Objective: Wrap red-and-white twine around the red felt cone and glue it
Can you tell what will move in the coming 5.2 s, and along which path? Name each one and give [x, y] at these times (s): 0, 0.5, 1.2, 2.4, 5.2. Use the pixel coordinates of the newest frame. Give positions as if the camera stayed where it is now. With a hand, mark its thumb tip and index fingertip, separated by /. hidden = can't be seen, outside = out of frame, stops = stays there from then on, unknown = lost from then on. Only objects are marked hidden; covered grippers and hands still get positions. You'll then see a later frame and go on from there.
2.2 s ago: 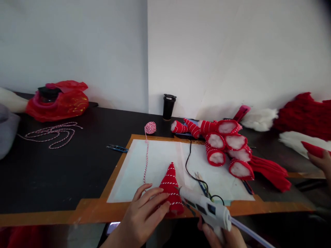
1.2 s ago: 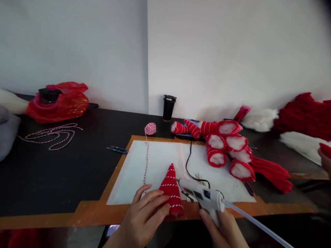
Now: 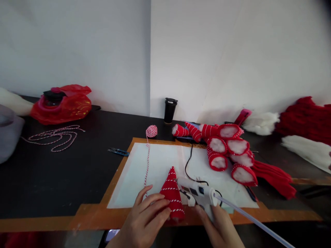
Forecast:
white hot glue gun: [200, 192] [194, 185] [222, 176] [228, 184] [228, 184]
yellow and blue thread snips: [205, 192] [205, 192] [205, 192] [204, 227] [186, 238]
left hand: [162, 211]/[171, 213] [162, 212]/[170, 213] [161, 211]/[171, 213] [164, 213]/[173, 212] [140, 202]/[146, 200]
right hand: [202, 209]/[198, 206] [193, 198]/[191, 196] [216, 185]/[219, 193] [186, 220]/[189, 206] [182, 228]/[179, 223]

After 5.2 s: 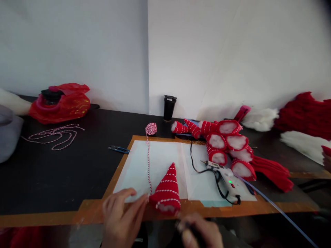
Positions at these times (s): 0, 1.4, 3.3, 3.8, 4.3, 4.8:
red felt cone wrapped in striped twine: [168, 191] [178, 189] stops
white hot glue gun: [227, 179] [227, 179] hidden hidden hidden [237, 186]
yellow and blue thread snips: [186, 229] [202, 188] stops
left hand: [141, 197]/[146, 195] [177, 199]/[184, 197] [181, 197]/[184, 199] stops
right hand: [182, 219]/[179, 215] [189, 202]/[186, 202] unknown

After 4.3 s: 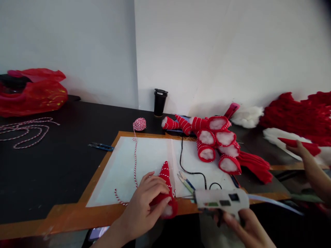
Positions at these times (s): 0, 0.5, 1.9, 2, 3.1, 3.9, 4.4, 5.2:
red felt cone wrapped in striped twine: [165, 189] [165, 190] [161, 189] [161, 189] [162, 188] [162, 187] [163, 189] [156, 191]
left hand: [166, 195]/[169, 199] [166, 196]/[169, 198] [156, 201]/[165, 201] [154, 201]/[165, 201] [159, 205]/[163, 206] [156, 204]/[165, 203] [157, 201]/[165, 199] [150, 209]/[158, 209]

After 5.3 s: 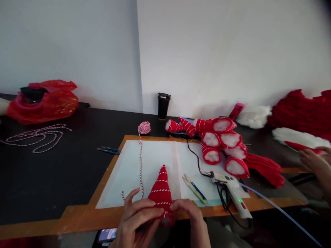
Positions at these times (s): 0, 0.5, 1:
left hand: [154, 212]/[162, 213] [149, 212]/[158, 213] [154, 220]/[153, 210]
right hand: [168, 236]/[176, 205] [169, 219]/[168, 209] [171, 218]/[171, 208]

